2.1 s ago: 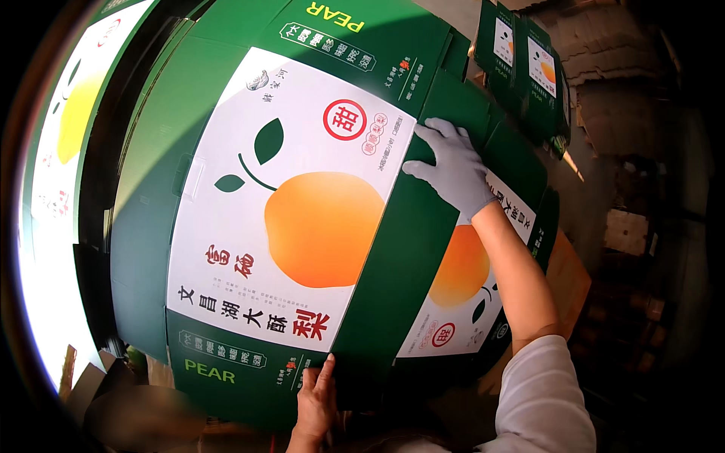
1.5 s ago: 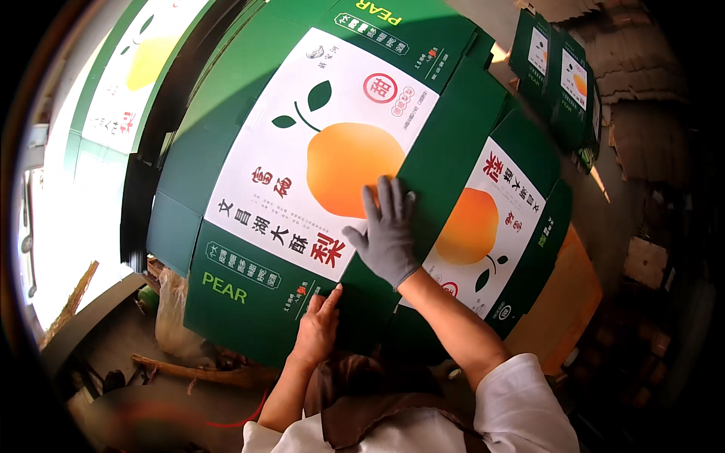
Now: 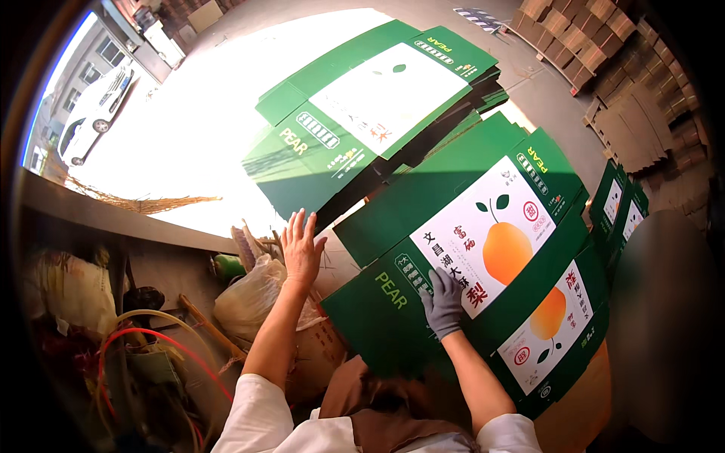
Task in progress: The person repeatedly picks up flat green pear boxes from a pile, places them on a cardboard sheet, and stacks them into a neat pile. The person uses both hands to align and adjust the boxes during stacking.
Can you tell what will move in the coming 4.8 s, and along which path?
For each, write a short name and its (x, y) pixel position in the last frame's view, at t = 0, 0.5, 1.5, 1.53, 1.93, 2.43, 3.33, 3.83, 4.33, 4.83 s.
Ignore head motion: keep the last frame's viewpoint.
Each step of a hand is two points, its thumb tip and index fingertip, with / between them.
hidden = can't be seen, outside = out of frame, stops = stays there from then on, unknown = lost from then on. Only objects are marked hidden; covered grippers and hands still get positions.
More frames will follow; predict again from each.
flat green pear box sheet with PEAR flaps: (383, 100) (397, 96) (504, 213) (505, 213) (485, 258) stops
flat green pear box sheet with rounded flaps: hidden hidden hidden hidden (566, 409) (579, 423) (577, 351) (561, 344) (550, 343) (548, 341)
left hand: (326, 242)/(319, 219) (306, 231)/(310, 211) (415, 360)/(431, 340) (418, 357)/(433, 337) (484, 389)/(501, 374) (498, 372)/(510, 352) (558, 355)/(554, 356) (509, 369)/(495, 369) (488, 364)/(478, 363) (480, 355)/(476, 351)
right hand: (424, 289)/(434, 270) (400, 145)/(400, 152) (505, 315)/(497, 310) (509, 321)/(501, 315) outside outside (533, 412)/(548, 401) (590, 304)/(591, 298) (592, 253)/(589, 245) (588, 244)/(588, 240)

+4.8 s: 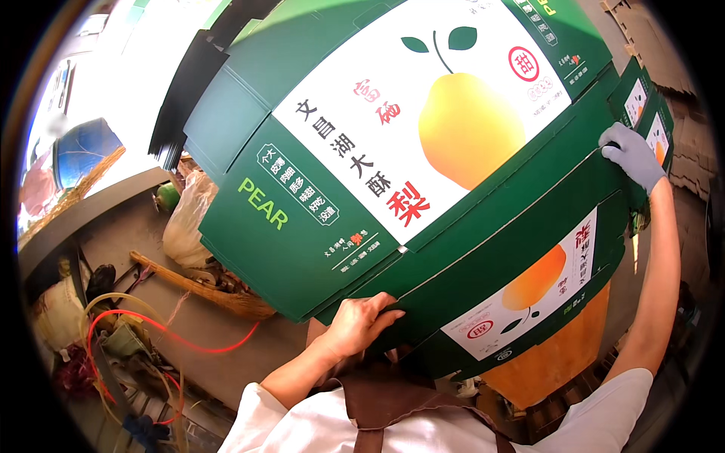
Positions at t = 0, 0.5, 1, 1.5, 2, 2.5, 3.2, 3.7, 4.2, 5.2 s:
flat green pear box sheet with rounded flaps: (523, 283) (532, 265) (535, 262) (537, 263) (539, 263) (538, 263) (537, 262) (530, 237) (541, 220) (537, 222)
left hand: (395, 315)/(390, 305) (382, 280)/(394, 260) (382, 279)/(398, 254) (383, 277)/(399, 251) (381, 276)/(399, 250) (381, 276)/(398, 249) (379, 278)/(398, 247) (382, 265)/(399, 241) (391, 250)/(405, 228) (381, 254)/(397, 232)
right hand: (609, 150)/(610, 144) (607, 114)/(607, 113) (598, 107)/(597, 101) (596, 103)/(596, 97) (598, 106)/(597, 95) (598, 104)/(598, 94) (595, 104)/(595, 94) (584, 103)/(588, 101) (577, 93)/(579, 93) (570, 92)/(577, 89)

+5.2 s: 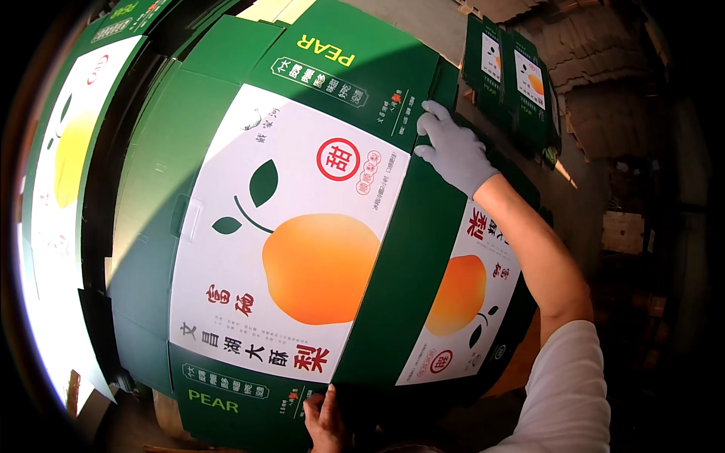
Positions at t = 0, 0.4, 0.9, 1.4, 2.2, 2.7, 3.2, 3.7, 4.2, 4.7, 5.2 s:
stack of flat green pear boxes: hidden hidden hidden hidden hidden hidden (396, 256) (396, 256) (396, 256) (395, 263) (364, 231)
left hand: (332, 405)/(332, 387) (334, 399)/(334, 382) (333, 405)/(333, 389) (333, 404)/(332, 390) (335, 403)/(334, 387) (332, 407)/(332, 393) (345, 399)/(336, 394) (418, 364)/(412, 330) (425, 368)/(424, 336) (199, 418)/(169, 410) (173, 379)/(187, 378)
right hand: (423, 150)/(430, 139) (421, 166)/(429, 138) (398, 184)/(420, 140) (402, 160)/(416, 128) (363, 141)/(369, 104) (310, 285)/(309, 242) (365, 391)/(376, 368) (435, 356)/(451, 326) (450, 355)/(451, 334) (449, 403)/(441, 396) (445, 401)/(441, 392)

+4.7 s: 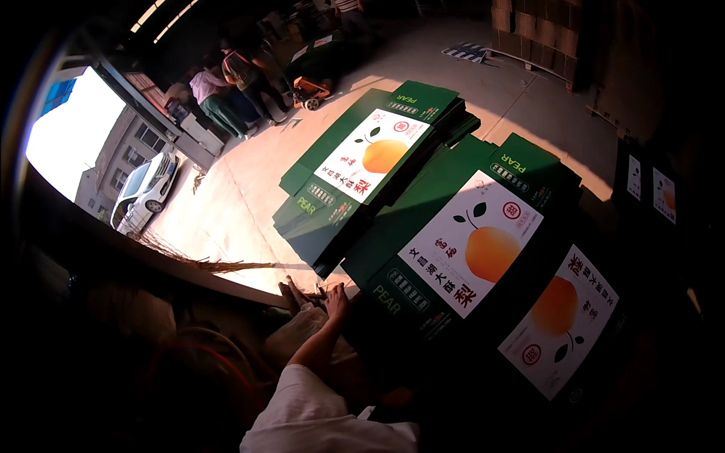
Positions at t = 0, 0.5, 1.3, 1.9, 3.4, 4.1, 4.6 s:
stack of flat green pear boxes: (523, 283) (512, 261) (511, 254) (507, 243) (511, 255) stops
left hand: (360, 295)/(341, 283) (370, 266)/(371, 278) (373, 260)/(360, 268) (372, 260)/(355, 264) (376, 262)/(374, 272) (448, 342)/(457, 343) (447, 338)/(456, 333)
right hand: (513, 414)/(510, 409) (512, 407)/(512, 403) (560, 404)/(563, 410) (567, 401)/(561, 402) (515, 397)/(515, 391) (526, 397)/(519, 393) (527, 398)/(529, 388)

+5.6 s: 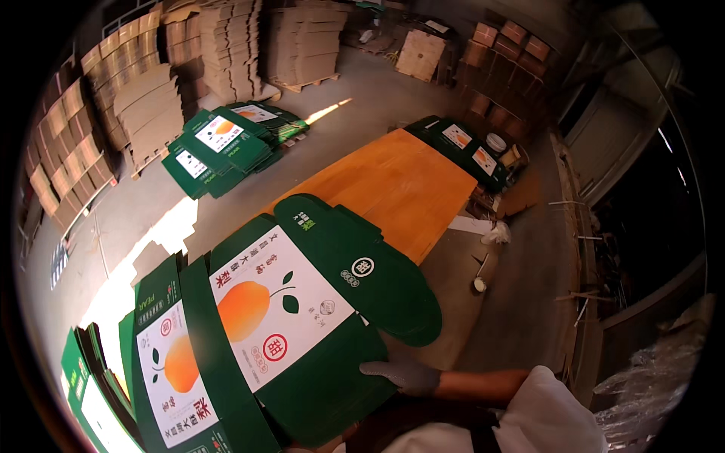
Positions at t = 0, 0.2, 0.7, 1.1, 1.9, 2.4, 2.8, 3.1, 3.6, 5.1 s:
stack of flat green pear boxes: (210, 334) (206, 324) (323, 202) (425, 124) (467, 103) (479, 99) (484, 90) (482, 111) (471, 158) (468, 146)
right hand: (366, 375)/(354, 358) (375, 359)/(361, 354) (484, 249)/(467, 254) (514, 187)/(502, 192) (532, 148)/(531, 139) (539, 136)/(537, 134) (534, 113)/(532, 115) (519, 123)/(517, 125) (497, 164)/(495, 167) (451, 128)/(455, 126)

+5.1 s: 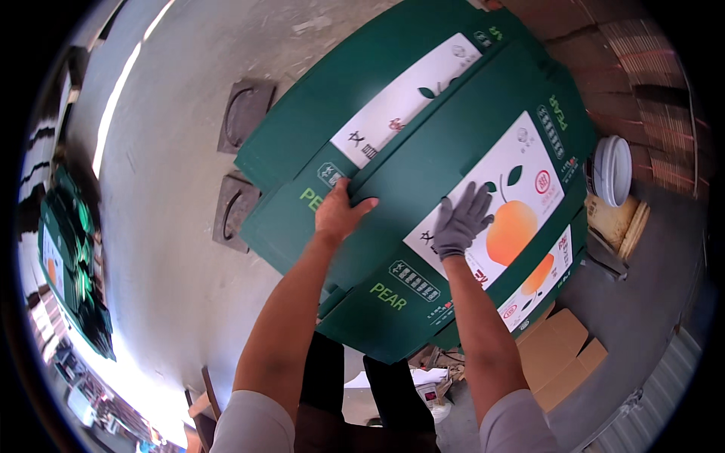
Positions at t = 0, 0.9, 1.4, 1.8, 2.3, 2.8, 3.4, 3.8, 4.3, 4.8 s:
stack of flat green pear boxes: (498, 232) (526, 238) stops
metal weight plate with handle: (451, 341) (451, 341) (451, 341) (451, 341) (451, 341) (451, 341) (452, 334) (418, 385) (489, 341) (557, 214)
left hand: (375, 201)/(348, 181) (432, 209)/(431, 177) (436, 198)/(436, 165) (491, 231)/(505, 206) unknown
right hand: (444, 199)/(476, 182) (447, 144)/(473, 126) (453, 139)/(481, 122) (529, 220)/(549, 216) (519, 235)/(538, 226) (484, 325)/(493, 319) (479, 352)/(477, 350) (451, 401)/(446, 402) (527, 363)/(521, 370) (597, 224)/(593, 227)

